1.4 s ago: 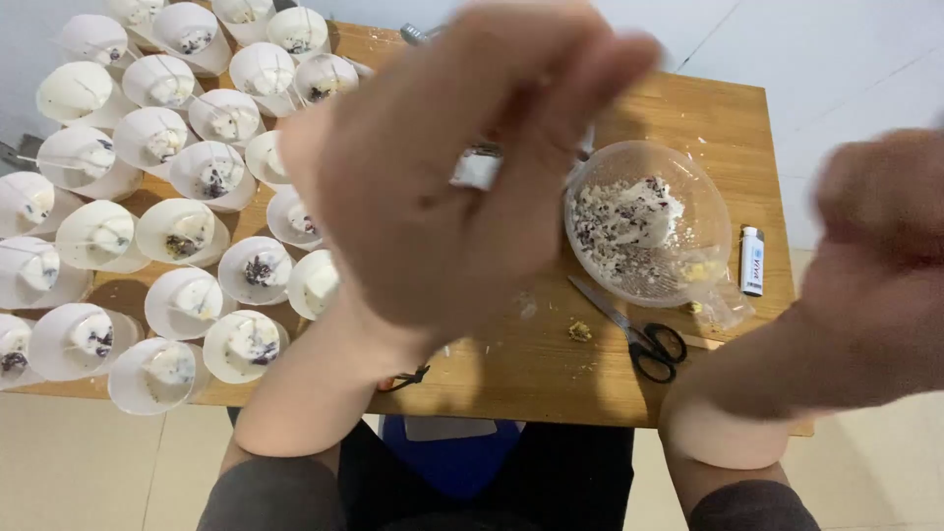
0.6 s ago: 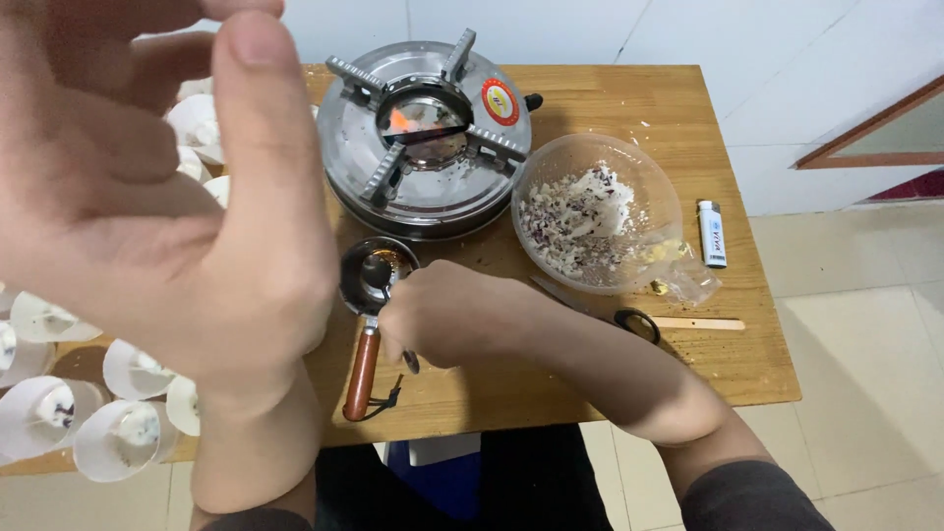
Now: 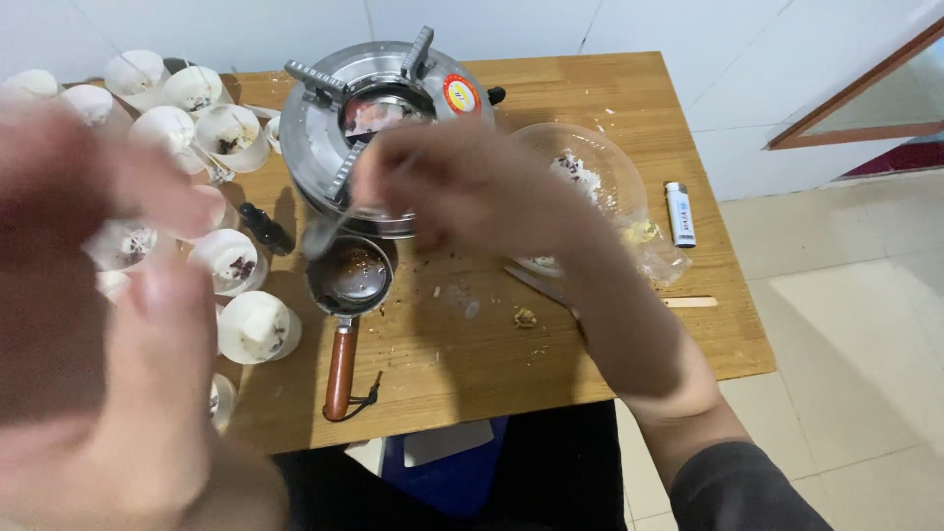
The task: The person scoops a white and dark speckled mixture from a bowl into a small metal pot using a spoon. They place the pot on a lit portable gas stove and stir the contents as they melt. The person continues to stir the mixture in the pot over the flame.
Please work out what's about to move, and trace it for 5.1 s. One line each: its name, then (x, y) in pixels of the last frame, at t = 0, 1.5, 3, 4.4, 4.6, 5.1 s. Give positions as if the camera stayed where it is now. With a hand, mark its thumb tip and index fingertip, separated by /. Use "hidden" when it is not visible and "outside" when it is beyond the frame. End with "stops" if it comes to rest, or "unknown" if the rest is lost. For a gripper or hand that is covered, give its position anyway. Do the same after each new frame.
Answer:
small metal pot with wooden handle: (350, 286) (536, 143) (522, 150) (517, 149) (518, 149) (556, 185)
metal spoon: (348, 215) (571, 199) (591, 204) (601, 201) (619, 191) (650, 147)
left hand: (197, 300)/(199, 305) (515, 254)/(517, 242) (510, 242)/(509, 225) (500, 238)/(503, 222) (502, 237)/(504, 230) (526, 260)/(526, 256)
right hand: (373, 185)/(373, 209) (595, 181)/(590, 183) (610, 168)/(596, 182) (624, 160)/(614, 177) (644, 147)/(638, 163) (724, 108)/(698, 125)

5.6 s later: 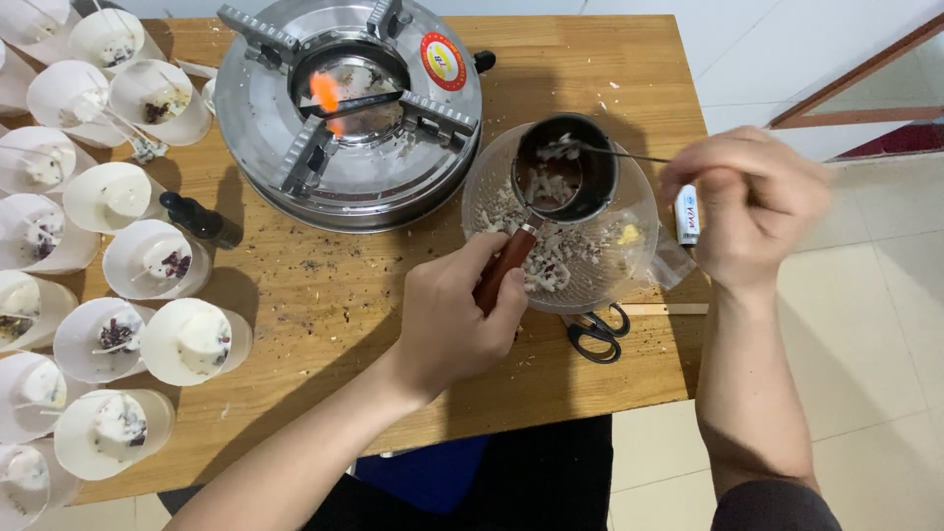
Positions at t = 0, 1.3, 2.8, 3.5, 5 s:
small metal pot with wooden handle: (559, 180) (524, 143) (548, 170) (549, 167) (382, 299)
metal spoon: (627, 155) (569, 189) (643, 135) (631, 163) (408, 310)
left hand: (518, 272)/(517, 267) (494, 254)/(499, 236) (511, 265)/(513, 251) (511, 265)/(514, 242) (354, 399)/(360, 381)
right hand: (715, 152)/(674, 175) (618, 162)/(596, 170) (727, 119)/(700, 124) (728, 173)/(684, 173) (563, 180)/(543, 187)

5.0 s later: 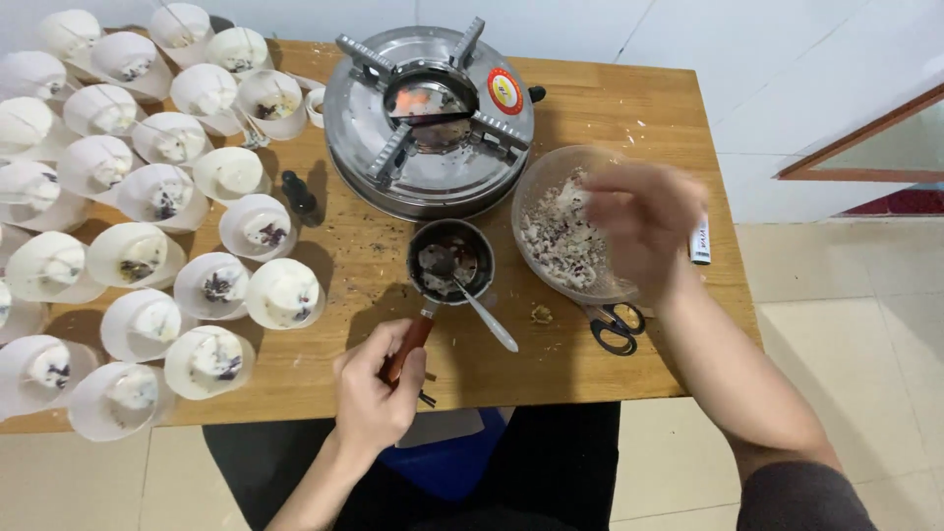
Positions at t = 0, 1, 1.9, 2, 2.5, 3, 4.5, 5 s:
small metal pot with wooden handle: (447, 271) (422, 271) (408, 266) (409, 266) (408, 267) (403, 266) (441, 16) (424, 53)
metal spoon: (474, 302) (474, 302) (474, 302) (474, 302) (474, 302) (474, 302) (478, 49) (473, 46)
black-capped dropper: (293, 186) (278, 164) (431, 208) (430, 207) (413, 185) (284, 162) (281, 189) (281, 189)
left hand: (418, 349)/(422, 337) (399, 346)/(410, 333) (388, 346)/(400, 332) (390, 346)/(398, 332) (389, 347)/(399, 332) (390, 345)/(397, 337) (420, 133)/(427, 121) (416, 160)/(409, 140)
right hand: (605, 184)/(590, 188) (273, 165)/(285, 173) (454, 213)/(430, 181) (452, 215)/(427, 180) (432, 186)/(413, 164) (282, 164)/(286, 153) (511, 28)/(494, 24) (524, 6)/(498, 10)

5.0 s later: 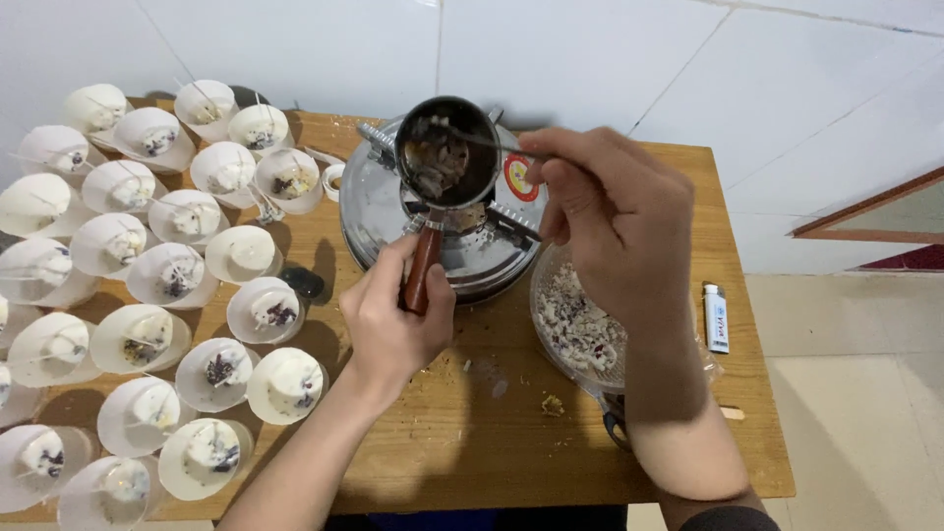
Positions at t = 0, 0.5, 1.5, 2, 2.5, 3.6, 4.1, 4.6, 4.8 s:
small metal pot with wooden handle: (445, 162) (451, 173) (448, 174) (448, 175) (454, 178) stops
metal spoon: (494, 145) (513, 150) (516, 141) (503, 169) (500, 160) (522, 159) (516, 181) (523, 173) (515, 172)
left hand: (432, 265)/(426, 245) (435, 271)/(431, 249) (436, 270)/(432, 252) (436, 271)/(434, 256) stops
right hand: (553, 157)/(525, 151) (559, 157)/(537, 161) (571, 139)/(540, 139) (547, 169)/(518, 171) (554, 162)/(524, 166) (568, 138)/(545, 156) (545, 156)/(529, 179) (568, 143)/(553, 169) (543, 149)/(534, 173)

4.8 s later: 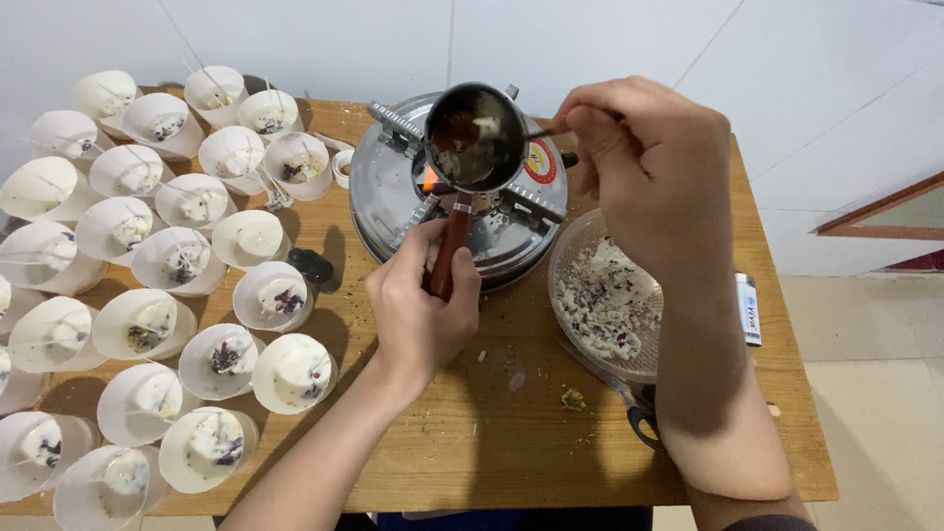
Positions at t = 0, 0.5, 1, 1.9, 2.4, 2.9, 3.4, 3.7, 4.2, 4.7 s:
metal spoon: (537, 134) (525, 137) (508, 159) (516, 135) (528, 113) (536, 148) (548, 110) (546, 121) (530, 120) (517, 144)
right hand: (570, 98)/(559, 130) (565, 108)/(548, 136) (543, 143)/(522, 157) (559, 113)/(535, 132) (571, 101)/(548, 125) (572, 108)/(555, 149) (614, 75)/(587, 102) (592, 80)/(576, 126) (597, 82)/(578, 108) (558, 108)/(534, 138)

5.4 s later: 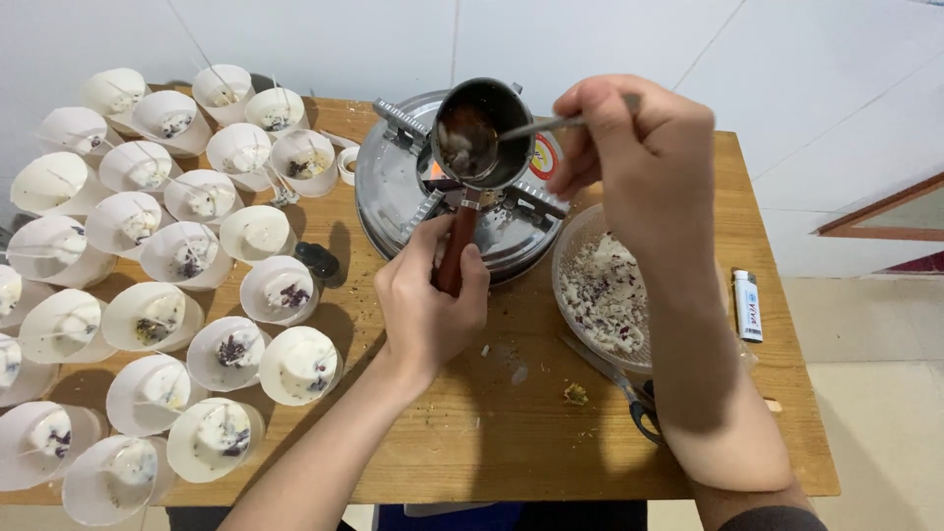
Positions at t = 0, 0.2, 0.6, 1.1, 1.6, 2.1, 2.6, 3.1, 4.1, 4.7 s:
metal spoon: (538, 127) (550, 107) (542, 118) (532, 125) (531, 123) (537, 121) (533, 112) (530, 135) (541, 116) (520, 132)
right hand: (588, 86)/(557, 120) (621, 73)/(583, 99) (579, 85)/(561, 123) (572, 91)/(559, 128) (571, 95)/(560, 129) (576, 90)/(564, 132) (574, 90)/(558, 120) (578, 107)/(562, 133) (592, 102)/(573, 129) (585, 90)/(563, 115)

